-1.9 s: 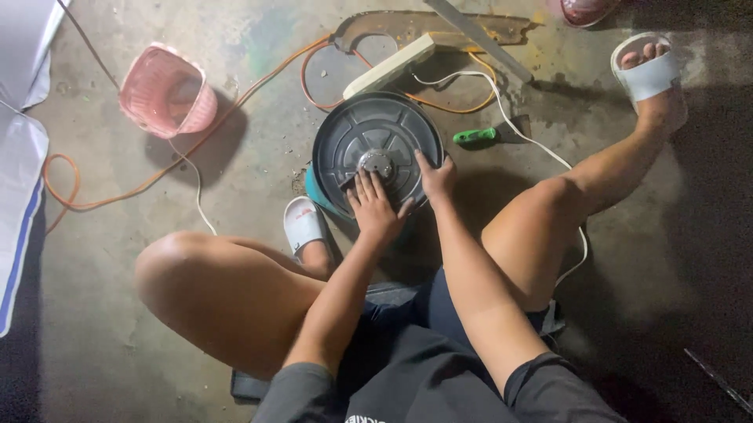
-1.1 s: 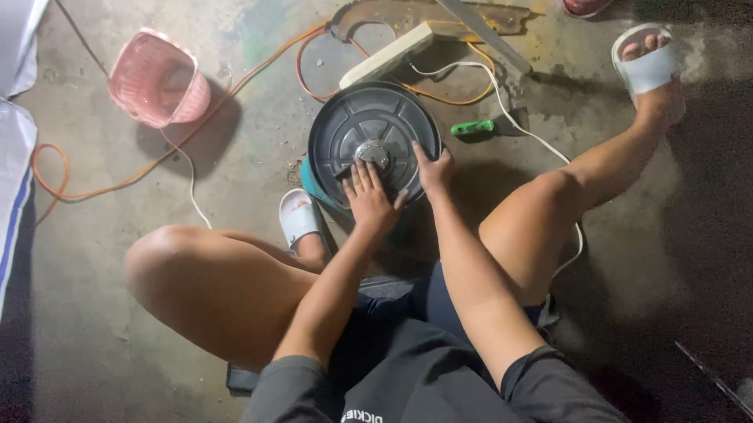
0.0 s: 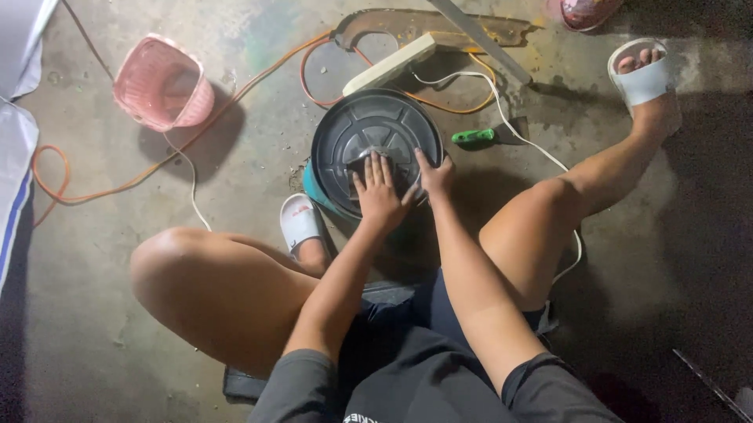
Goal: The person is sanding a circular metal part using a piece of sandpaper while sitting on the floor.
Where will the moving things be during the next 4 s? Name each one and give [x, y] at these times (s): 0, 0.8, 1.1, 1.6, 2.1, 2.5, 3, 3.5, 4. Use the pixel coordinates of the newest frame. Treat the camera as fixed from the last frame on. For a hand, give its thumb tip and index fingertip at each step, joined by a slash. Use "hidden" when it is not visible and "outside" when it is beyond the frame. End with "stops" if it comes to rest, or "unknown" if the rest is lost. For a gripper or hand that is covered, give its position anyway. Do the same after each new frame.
left hand: [419, 189]/[382, 159] [424, 201]/[393, 164] [425, 201]/[392, 167] [419, 194]/[385, 160] [414, 185]/[381, 154] [422, 193]/[393, 157] [422, 192]/[397, 158] [412, 169]/[384, 144] [412, 169]/[379, 149]

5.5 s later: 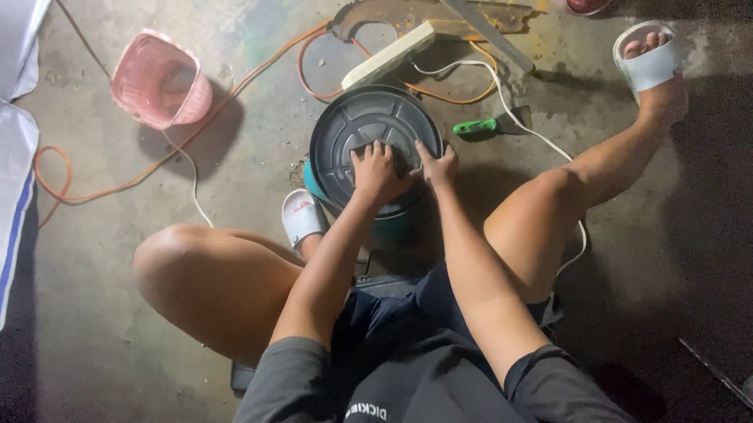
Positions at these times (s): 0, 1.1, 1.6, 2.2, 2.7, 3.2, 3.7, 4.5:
dark piece of sandpaper: [372, 156] [378, 160] [372, 163] [371, 172] [370, 170] [369, 182] [367, 181] [361, 167]
left hand: [415, 176]/[387, 146] [412, 178]/[391, 155] [400, 181]/[381, 146] [410, 197]/[373, 160] [408, 191]/[364, 157] [410, 204]/[363, 169] [413, 204]/[365, 168] [404, 184]/[357, 155]

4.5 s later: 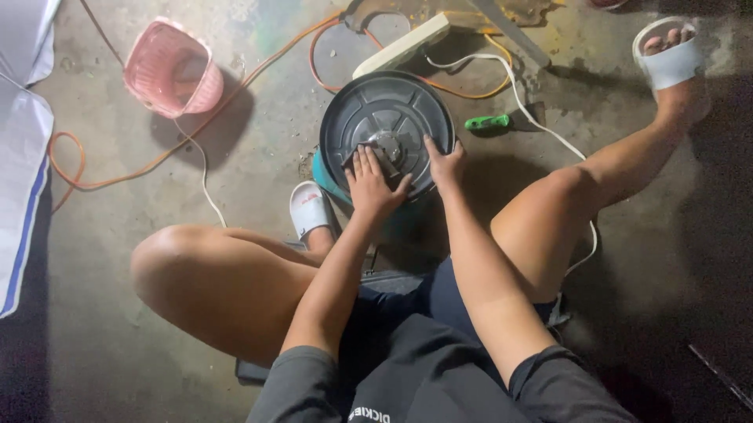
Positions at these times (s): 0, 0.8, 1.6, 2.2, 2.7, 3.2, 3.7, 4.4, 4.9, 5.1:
dark piece of sandpaper: [369, 161] [374, 168] [363, 156] [370, 171] [380, 182] [376, 174] [381, 182] [386, 182] [378, 170] [367, 155]
left hand: [412, 179]/[366, 149] [420, 196]/[372, 157] [406, 183]/[366, 144] [422, 190]/[371, 159] [437, 198]/[386, 171] [429, 180]/[378, 159] [438, 195]/[389, 169] [442, 194]/[394, 170] [424, 174]/[379, 156] [419, 166]/[373, 141]

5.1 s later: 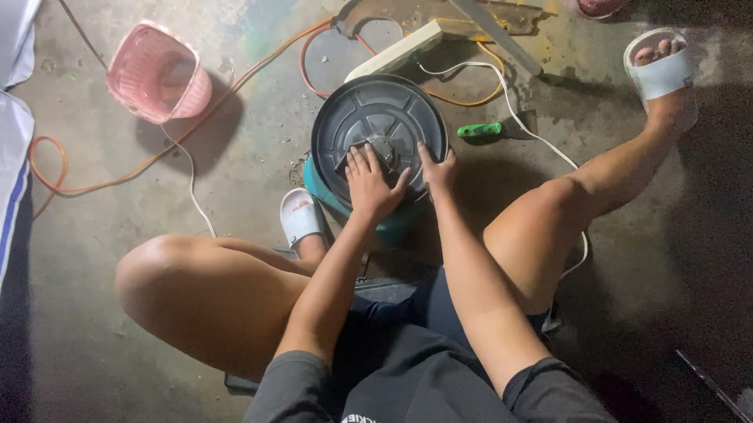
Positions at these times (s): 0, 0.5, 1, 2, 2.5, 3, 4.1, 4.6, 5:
dark piece of sandpaper: [360, 160] [368, 153] [376, 151] [383, 184] [376, 189] [363, 189] [352, 168] [349, 168] [356, 173]
left hand: [412, 171]/[366, 146] [410, 174]/[382, 136] [416, 182]/[398, 138] [431, 215]/[408, 171] [422, 207]/[389, 176] [415, 203]/[369, 176] [397, 180]/[359, 156] [397, 183]/[358, 155] [405, 191]/[363, 160]

